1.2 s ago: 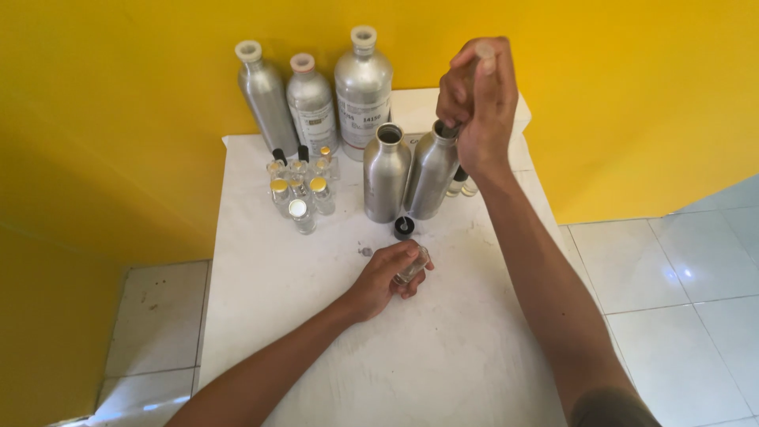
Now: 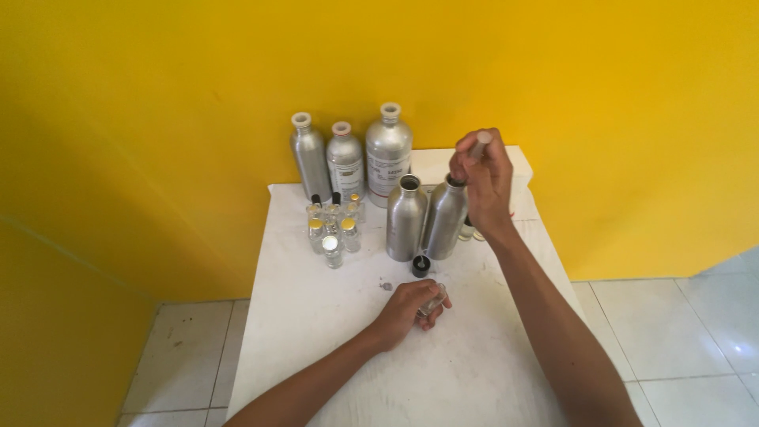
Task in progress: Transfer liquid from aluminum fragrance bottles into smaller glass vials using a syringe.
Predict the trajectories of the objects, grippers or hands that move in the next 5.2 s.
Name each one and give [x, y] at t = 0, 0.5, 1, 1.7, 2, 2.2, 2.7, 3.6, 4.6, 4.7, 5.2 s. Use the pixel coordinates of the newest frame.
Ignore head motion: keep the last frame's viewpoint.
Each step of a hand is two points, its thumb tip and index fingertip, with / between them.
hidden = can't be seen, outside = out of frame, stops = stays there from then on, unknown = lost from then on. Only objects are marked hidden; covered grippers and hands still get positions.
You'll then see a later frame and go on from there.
clear plastic syringe: [472, 157] [479, 151] [493, 138] [456, 206] [449, 212] [444, 217] [454, 237] [462, 236] [450, 236] [443, 236] [426, 237]
small uncapped clear glass vial: [432, 301] [425, 305] [418, 297] [406, 292] [407, 294] [407, 295] [413, 290] stops
left hand: [435, 287]/[446, 306] [430, 293]/[435, 306] [421, 280]/[431, 299] [407, 272]/[425, 290] [408, 274]/[424, 293] [408, 276]/[426, 293] [416, 284]/[423, 276] [410, 274]/[425, 292] [413, 280]/[427, 275] [413, 279]/[425, 275] [412, 275]/[427, 284]
right hand: [466, 157]/[464, 150] [486, 147]/[471, 143] [515, 129]/[491, 106] [458, 200]/[446, 191] [451, 207]/[440, 200] [449, 212]/[437, 204] [503, 204]/[465, 253] [498, 199]/[481, 239] [482, 207]/[461, 242] [467, 211]/[442, 240] [431, 224]/[416, 218]

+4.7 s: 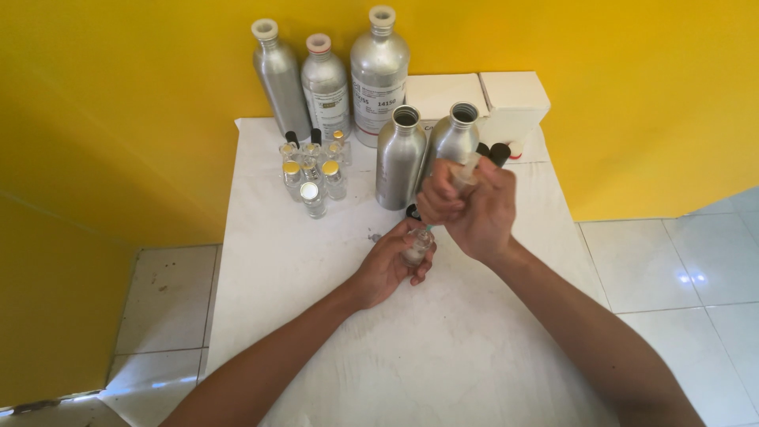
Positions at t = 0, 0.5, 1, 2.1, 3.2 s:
clear plastic syringe: [455, 189] [432, 190] [439, 197] [474, 191] [439, 187]
left hand: [412, 236]/[426, 231] [412, 232]/[429, 242] [420, 237]/[429, 248] stops
right hand: [488, 157]/[453, 193] [440, 173]/[422, 166] [452, 166]/[430, 176] [519, 145]/[483, 198] [451, 173]/[432, 176]

